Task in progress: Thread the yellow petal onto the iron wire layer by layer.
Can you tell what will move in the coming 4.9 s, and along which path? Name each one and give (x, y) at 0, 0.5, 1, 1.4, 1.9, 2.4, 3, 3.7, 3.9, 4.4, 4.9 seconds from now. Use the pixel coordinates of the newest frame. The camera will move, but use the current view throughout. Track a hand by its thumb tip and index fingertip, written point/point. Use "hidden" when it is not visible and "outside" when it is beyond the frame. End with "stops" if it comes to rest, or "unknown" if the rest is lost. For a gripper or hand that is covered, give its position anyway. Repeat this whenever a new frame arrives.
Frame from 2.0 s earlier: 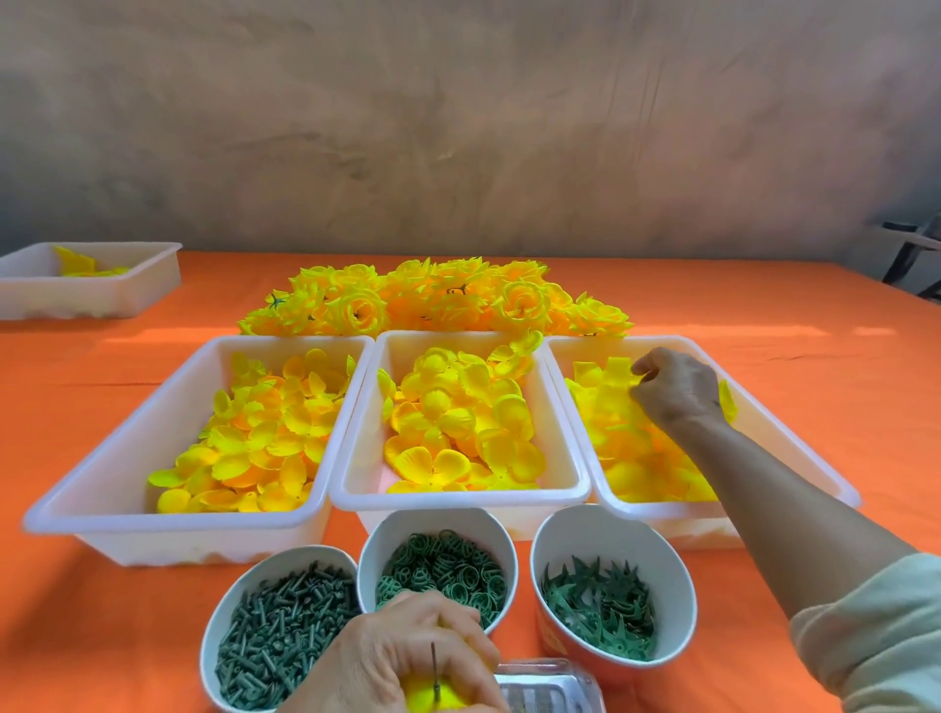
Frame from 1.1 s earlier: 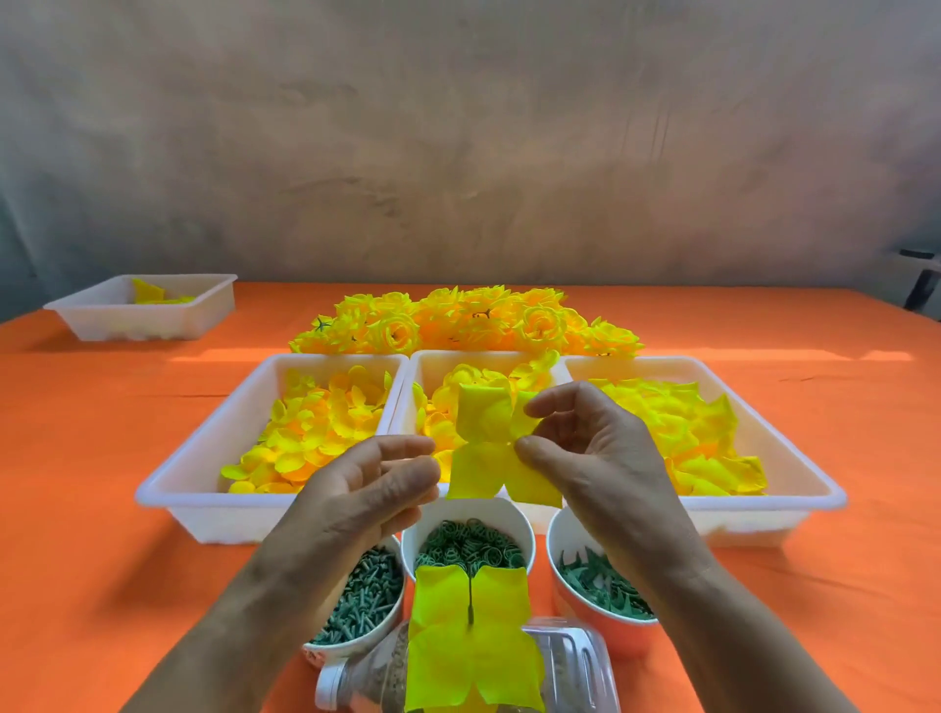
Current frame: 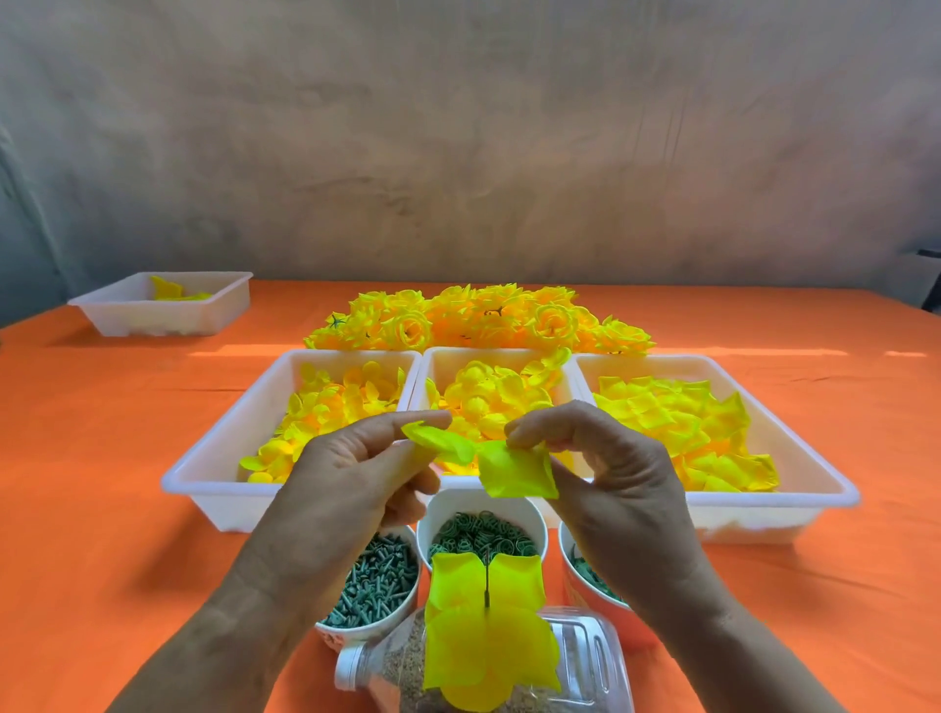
yellow four-lobed fabric petal: (479, 456) (478, 496) (492, 485) (494, 539) (491, 556) (488, 561) (487, 564) (490, 583) (490, 585) (487, 591) (486, 598)
left hand: (442, 426)/(457, 413) (465, 487)/(472, 437) (500, 513)/(496, 453) (483, 529)/(500, 487) (485, 540)/(504, 501) (489, 559)/(501, 504) (485, 564)/(493, 508) (519, 605)/(491, 544) (488, 606)/(493, 560) (478, 602)/(484, 558) (485, 620)/(486, 569)
right hand: (506, 460)/(509, 440) (563, 428)/(534, 418) (498, 470)/(511, 400) (488, 542)/(506, 444) (502, 549)/(482, 492) (502, 556)/(482, 495) (497, 557)/(476, 497) (502, 546)/(493, 486) (494, 546)/(496, 490) (491, 544)/(492, 482) (486, 542)/(486, 502)

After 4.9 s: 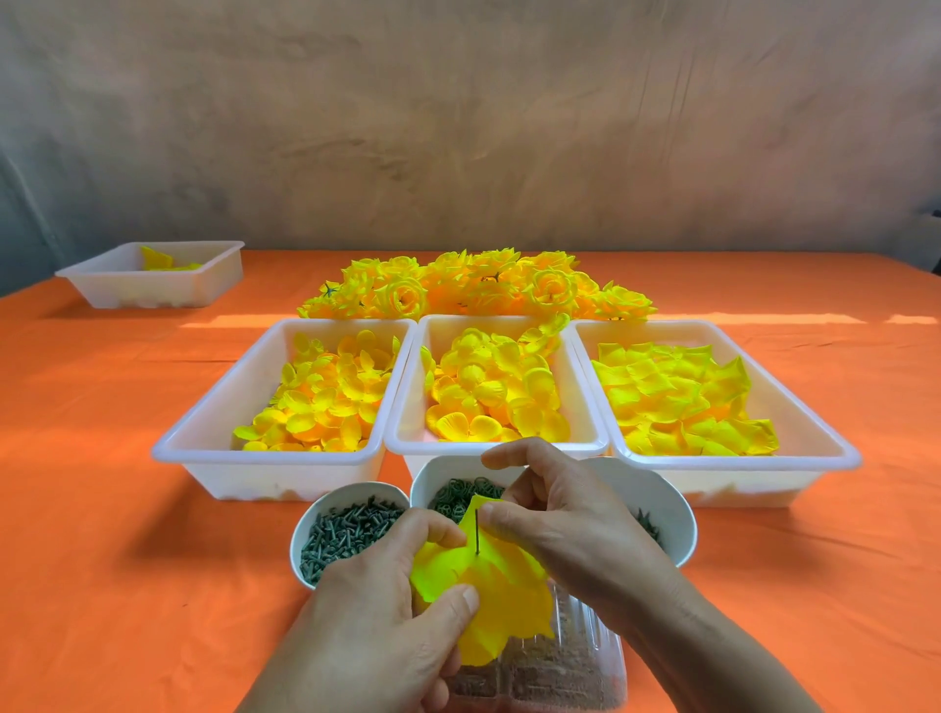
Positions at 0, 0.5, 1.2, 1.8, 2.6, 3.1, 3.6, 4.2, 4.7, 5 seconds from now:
yellow four-lobed fabric petal: (476, 562) (477, 575) (485, 584) (494, 558) (496, 560) (479, 585) (465, 621) stops
yellow four-lobed fabric petal: hidden hidden hidden hidden (628, 329) (592, 350) (520, 404) (480, 422) (479, 487) (472, 501)
left hand: (476, 582)/(476, 533) (522, 575)/(505, 541) (521, 578)/(509, 566) (529, 582)/(512, 564) (527, 586)/(509, 566) (524, 588)/(497, 575) (453, 474)/(470, 478) (462, 440)/(488, 407) (482, 501)/(496, 453) (461, 510)/(487, 471)
right hand: (478, 507)/(478, 467) (475, 515)/(470, 476) (507, 470)/(510, 447) (660, 354)/(646, 346) (636, 322)/(644, 316) (589, 340)/(596, 327) (519, 402)/(533, 383) (554, 373)/(539, 357) (484, 474)/(486, 402) (471, 487)/(475, 425)

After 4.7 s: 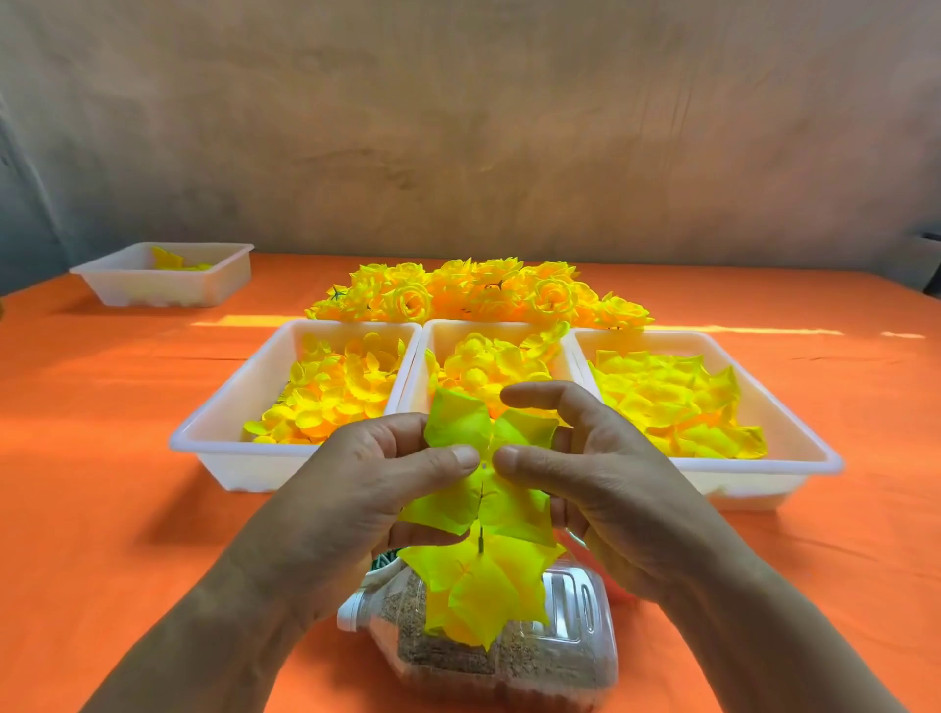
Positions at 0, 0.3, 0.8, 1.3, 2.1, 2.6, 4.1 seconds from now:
yellow four-lobed fabric petal: (485, 470) (478, 485) (480, 491) (479, 489) (481, 496) (482, 524) (482, 564)
left hand: (489, 480)/(501, 441) (469, 491)/(492, 458) (474, 499)/(498, 462) (469, 503)/(490, 457) (473, 500)/(496, 459) (474, 527)/(494, 491) (470, 531)/(459, 480)
right hand: (489, 460)/(492, 396) (477, 474)/(481, 417) (478, 484)/(484, 423) (484, 488)/(486, 426) (488, 491)/(484, 437) (486, 503)/(492, 449) (481, 542)/(474, 507)

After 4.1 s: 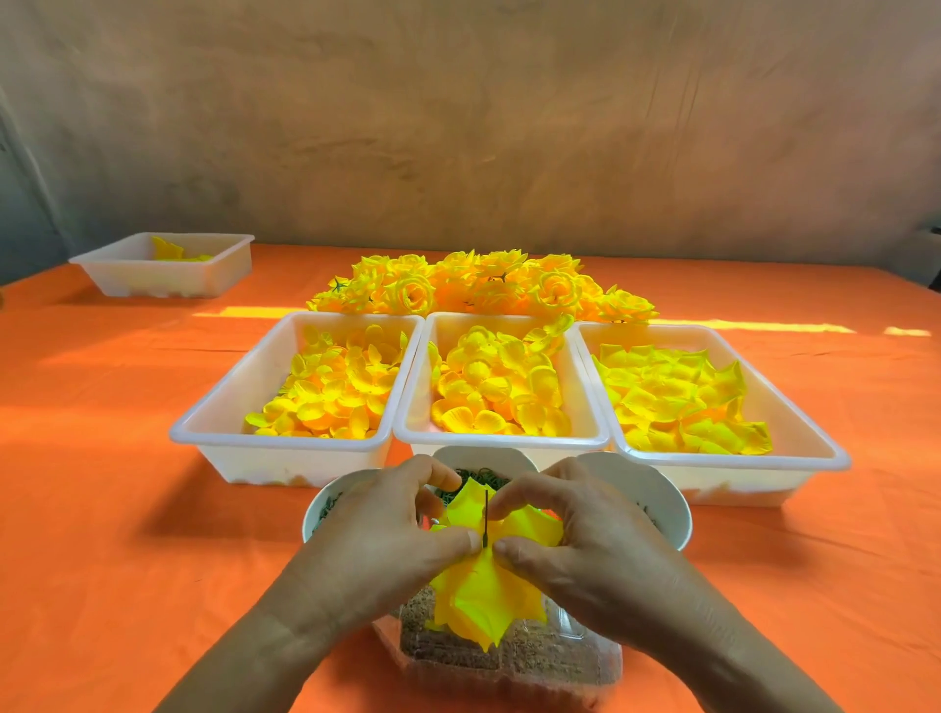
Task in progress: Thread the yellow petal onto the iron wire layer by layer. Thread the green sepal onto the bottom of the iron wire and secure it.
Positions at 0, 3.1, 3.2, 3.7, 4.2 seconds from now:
green star-shaped plastic sepal: hidden (560, 464) (540, 460) (481, 476) hidden
left hand: (475, 525)/(464, 474) (531, 568)/(529, 526) (536, 567)/(529, 536) (536, 577)/(531, 547) unknown
right hand: (487, 536)/(479, 501) (552, 451)/(547, 445) (536, 441)/(516, 418) (481, 477)/(461, 457) unknown

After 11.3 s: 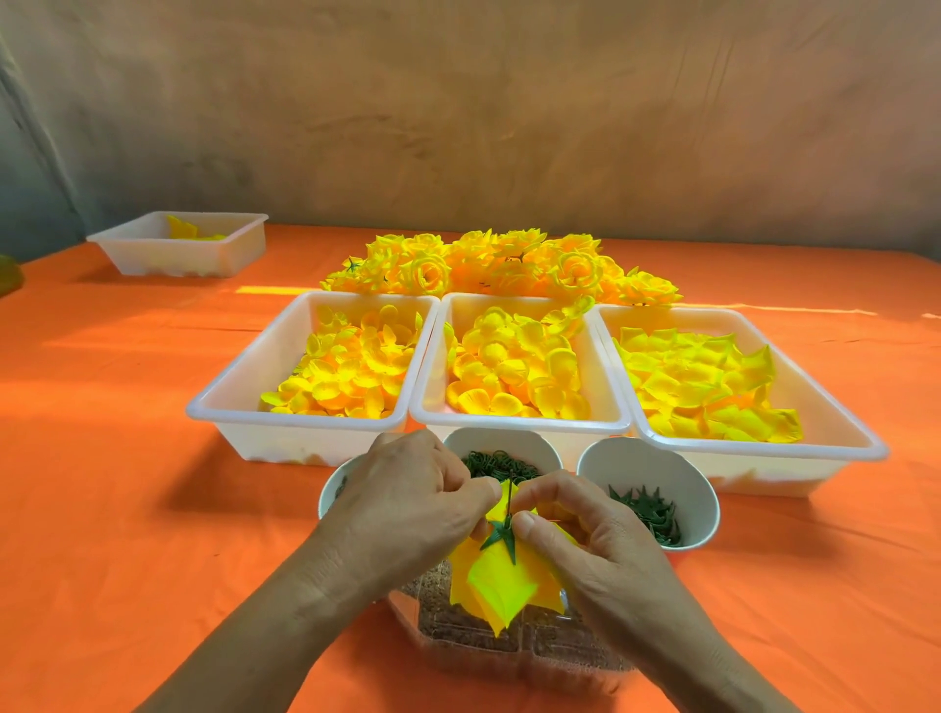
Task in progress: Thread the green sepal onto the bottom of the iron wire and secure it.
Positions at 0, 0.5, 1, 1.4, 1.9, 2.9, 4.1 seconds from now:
left hand: (502, 466)/(485, 523) (502, 499)/(470, 526) (486, 502)/(467, 522) (486, 519)/(479, 519) (506, 516)/(502, 502) (520, 547)/(501, 535) (461, 479)/(498, 473)
right hand: (507, 518)/(506, 515) (511, 517)/(506, 515) (518, 521)/(508, 515) (520, 519)/(507, 514) (514, 524)/(505, 515) (514, 519)/(506, 524) (486, 532)/(496, 532)

